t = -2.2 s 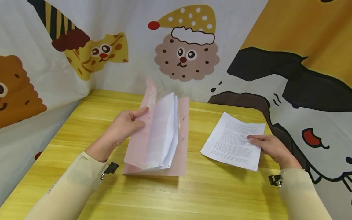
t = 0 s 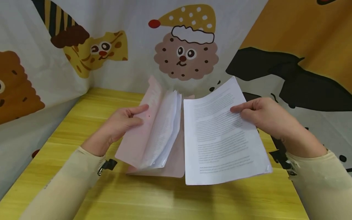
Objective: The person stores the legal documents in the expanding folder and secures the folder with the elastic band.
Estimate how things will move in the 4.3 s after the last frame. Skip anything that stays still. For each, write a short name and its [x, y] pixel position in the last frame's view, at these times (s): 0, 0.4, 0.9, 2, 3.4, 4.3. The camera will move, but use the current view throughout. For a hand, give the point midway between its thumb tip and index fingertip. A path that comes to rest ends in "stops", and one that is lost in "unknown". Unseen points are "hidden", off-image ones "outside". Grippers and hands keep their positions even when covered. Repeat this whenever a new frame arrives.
stack of printed white documents: [221, 136] [222, 134] [219, 138] [217, 120] [198, 128] [198, 133]
right hand: [236, 113] [239, 111] [233, 113] [226, 99] [211, 112] [207, 133]

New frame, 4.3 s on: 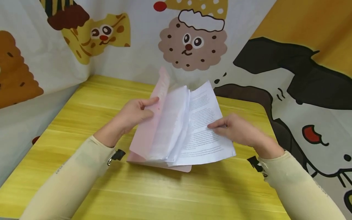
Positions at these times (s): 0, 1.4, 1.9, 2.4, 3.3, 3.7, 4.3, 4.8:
pink expanding folder: [163, 127] [162, 124] [167, 125] [171, 131] [171, 132] [170, 133] [169, 134] [166, 135]
left hand: [156, 108] [156, 105] [160, 105] [162, 110] [165, 110] [167, 111] [183, 124] [185, 150]
right hand: [212, 128] [212, 127] [196, 135] [193, 131] [202, 129] [201, 130] [204, 131] [204, 132]

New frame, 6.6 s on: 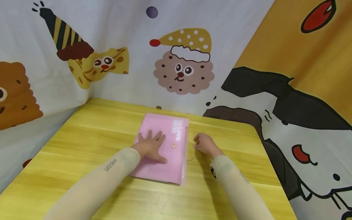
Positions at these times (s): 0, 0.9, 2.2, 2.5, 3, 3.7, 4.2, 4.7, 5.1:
right hand: [195, 144] [196, 146] [194, 148] [195, 149] [197, 148] [191, 142] [187, 141] [182, 147] [181, 149]

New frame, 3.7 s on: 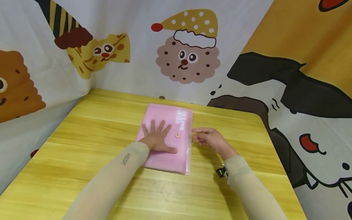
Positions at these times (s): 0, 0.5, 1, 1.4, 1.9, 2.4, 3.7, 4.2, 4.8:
right hand: [195, 133] [191, 132] [186, 139] [185, 141] [185, 142] [185, 142] [182, 138] [179, 137] [178, 135]

